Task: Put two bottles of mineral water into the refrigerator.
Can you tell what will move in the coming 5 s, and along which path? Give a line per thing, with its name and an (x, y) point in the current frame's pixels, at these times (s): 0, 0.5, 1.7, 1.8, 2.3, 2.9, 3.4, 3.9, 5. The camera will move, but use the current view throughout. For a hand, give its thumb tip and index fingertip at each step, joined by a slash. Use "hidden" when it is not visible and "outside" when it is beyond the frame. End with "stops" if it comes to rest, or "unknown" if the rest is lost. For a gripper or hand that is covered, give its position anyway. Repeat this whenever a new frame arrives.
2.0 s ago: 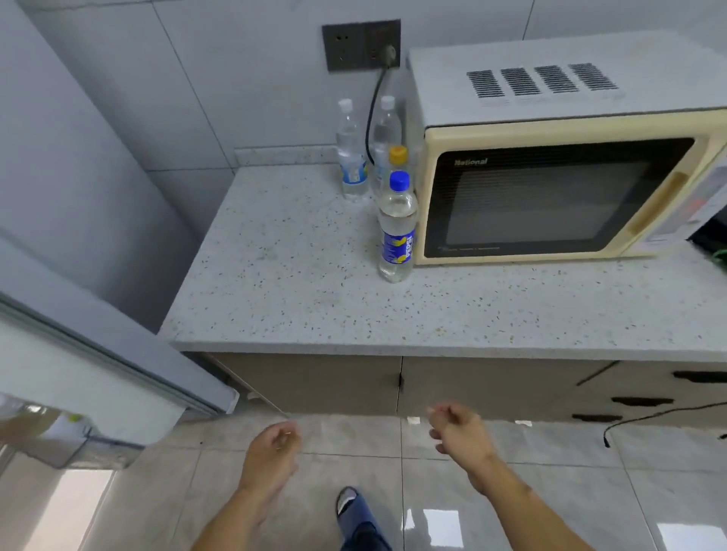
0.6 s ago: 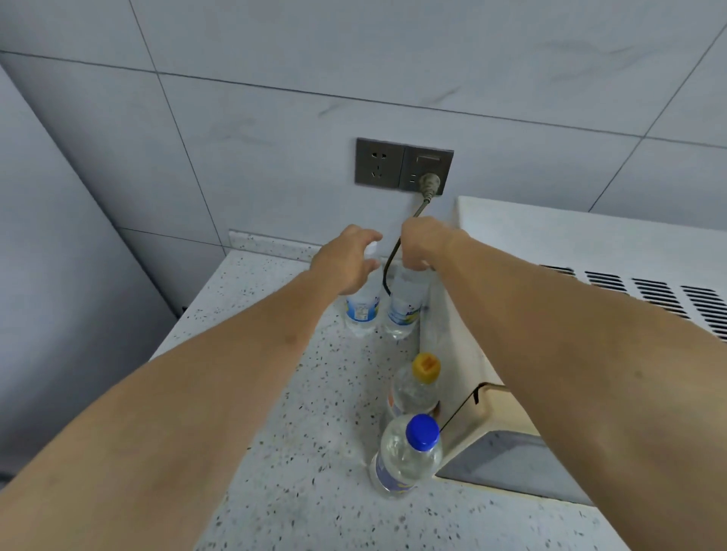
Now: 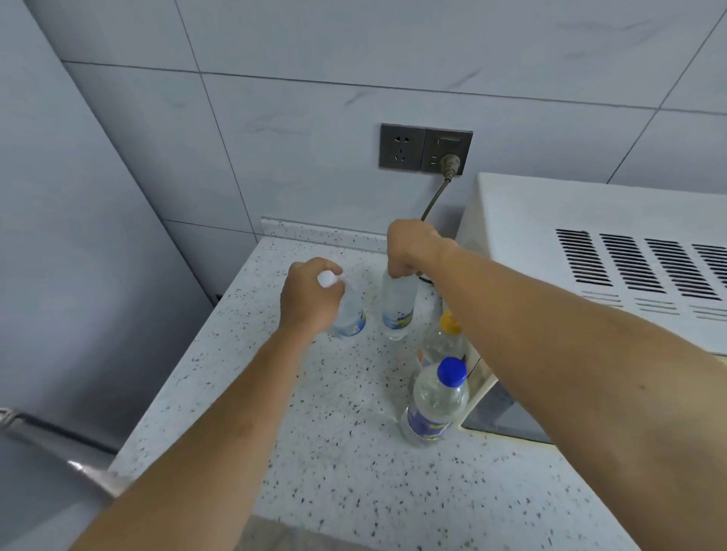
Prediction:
clear water bottle with white cap and light blue label: (344, 308) (268, 420) outside outside outside hidden hidden outside outside
clear water bottle with white cap and light blue label: (399, 298) (333, 406) (368, 542) outside outside hidden outside outside outside
left hand: (341, 280)/(342, 270) (267, 372)/(263, 347) outside outside outside unknown
right hand: (405, 264)/(405, 260) (328, 369)/(325, 353) (348, 524)/(337, 518) outside outside unknown

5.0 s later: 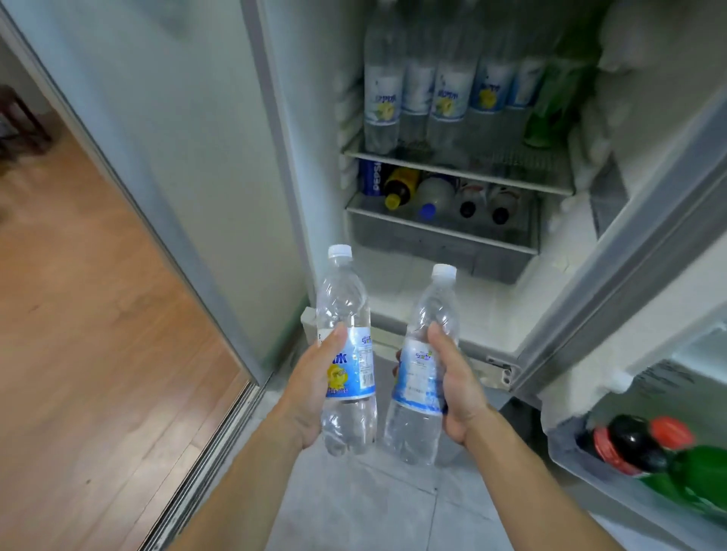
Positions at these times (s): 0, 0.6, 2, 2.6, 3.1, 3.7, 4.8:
clear water bottle with white cap and light blue label: (346, 352) (405, 107) (423, 85) (420, 84) (420, 84) (420, 84) hidden
clear water bottle with white cap and light blue label: (424, 366) (485, 124) (463, 90) (459, 90) (456, 89) (458, 87) hidden
left hand: (351, 333)/(363, 341) (421, 125)/(411, 115) (425, 111)/(408, 120) (402, 133)/(382, 123) (387, 142)/(371, 113) (426, 240)/(420, 212) (399, 535)/(398, 523)
right hand: (419, 331)/(400, 346) (477, 109)/(497, 119) (437, 125)/(468, 116) (438, 130)/(471, 120) (438, 135)/(467, 125) (470, 269)/(486, 263) outside

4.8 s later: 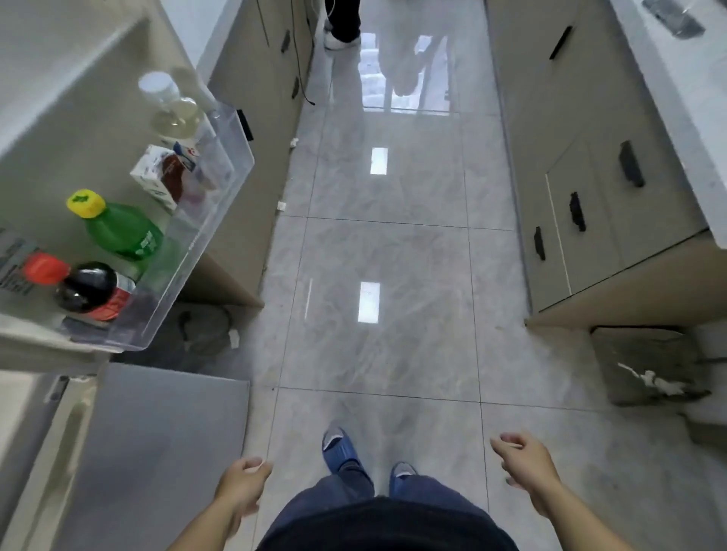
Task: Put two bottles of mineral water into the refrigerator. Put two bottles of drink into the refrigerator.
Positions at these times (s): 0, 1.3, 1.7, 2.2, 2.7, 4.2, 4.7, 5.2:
Pepsi bottle with blue cap: hidden outside outside outside outside (95, 1) (98, 24) (101, 32)
left hand: (268, 467)/(262, 467) (350, 249)/(350, 254) (340, 166)/(342, 170) (336, 123)/(337, 129) (323, 103)/(323, 105) outside outside outside/(90, 5)
right hand: (491, 442)/(499, 442) (487, 176)/(489, 179) (465, 126)/(468, 131) (443, 93)/(450, 94) (349, 47)/(352, 50) outside outside outside

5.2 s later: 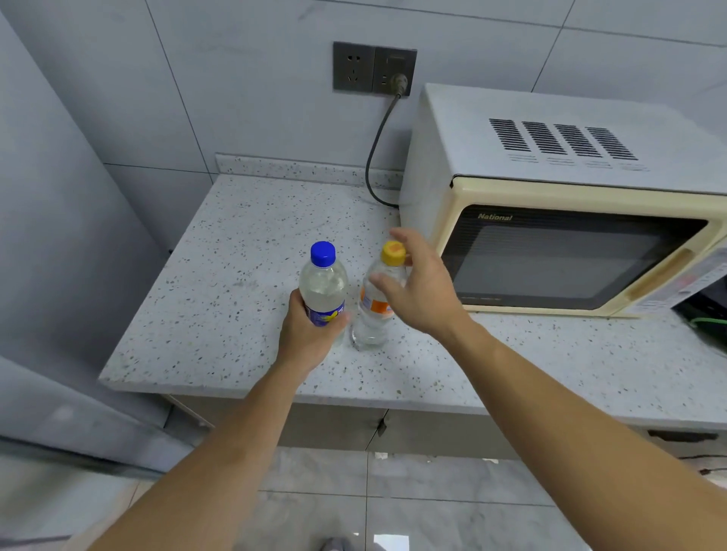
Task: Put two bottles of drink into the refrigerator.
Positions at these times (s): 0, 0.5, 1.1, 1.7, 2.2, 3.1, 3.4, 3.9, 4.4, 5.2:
Pepsi bottle with blue cap: (324, 293) (312, 302) (309, 492) outside outside outside outside outside outside outside
drink bottle with yellow cap and orange label: (379, 298) (378, 302) (437, 464) outside outside outside outside outside outside outside
left hand: (350, 313)/(317, 286) (341, 321)/(311, 295) (304, 491)/(323, 473) outside unknown
right hand: (373, 272)/(390, 234) (358, 320)/(377, 290) (427, 422)/(402, 435) outside outside outside outside outside outside outside

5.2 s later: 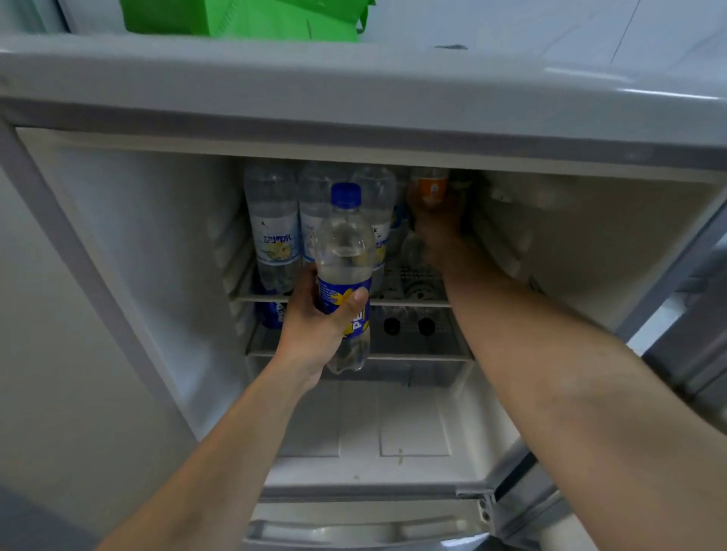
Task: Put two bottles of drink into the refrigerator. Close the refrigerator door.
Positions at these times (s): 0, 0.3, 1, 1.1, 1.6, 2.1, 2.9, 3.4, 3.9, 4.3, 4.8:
Pepsi bottle with blue cap: (345, 279) (366, 279) (444, 236) (438, 233) (413, 226) (413, 233) stops
upper refrigerator door: (699, 375) (699, 375) (699, 375) (699, 375) (699, 375) (699, 375) (699, 375) (699, 375) outside outside outside
left hand: (365, 290)/(337, 260) (388, 286)/(362, 258) (400, 246)/(396, 230) (377, 264)/(386, 261) (318, 329)/(320, 325) (330, 391)/(335, 388) outside outside outside outside outside
right hand: (408, 190)/(430, 186) (420, 198)/(431, 190) (403, 275)/(422, 253) (401, 266)/(418, 246) (386, 262)/(410, 243) (414, 349)/(426, 337) outside outside outside outside unknown

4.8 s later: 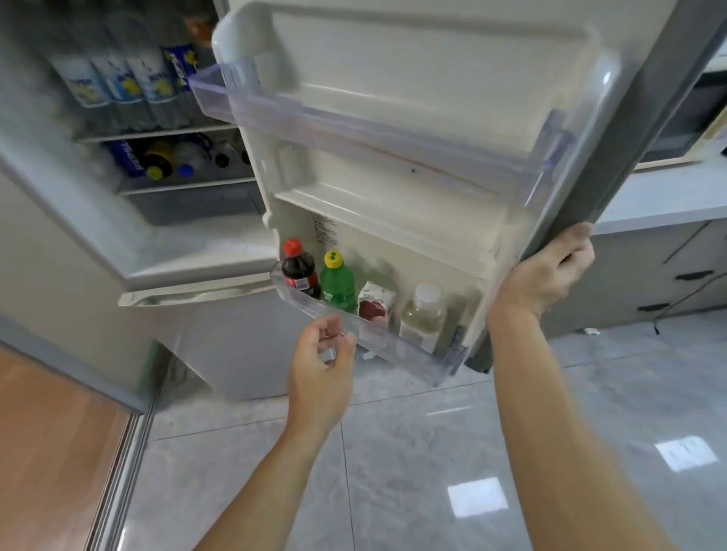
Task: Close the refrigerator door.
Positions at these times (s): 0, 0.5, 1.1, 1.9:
upper refrigerator door: (415, 193) (310, 255) (176, 179) (200, 163)
left hand: (348, 333)/(343, 317) (199, 444)/(197, 433) outside (35, 180)/outside
right hand: (591, 232)/(568, 226) (329, 414)/(356, 401) (37, 298)/(65, 274) (89, 197)/(117, 166)

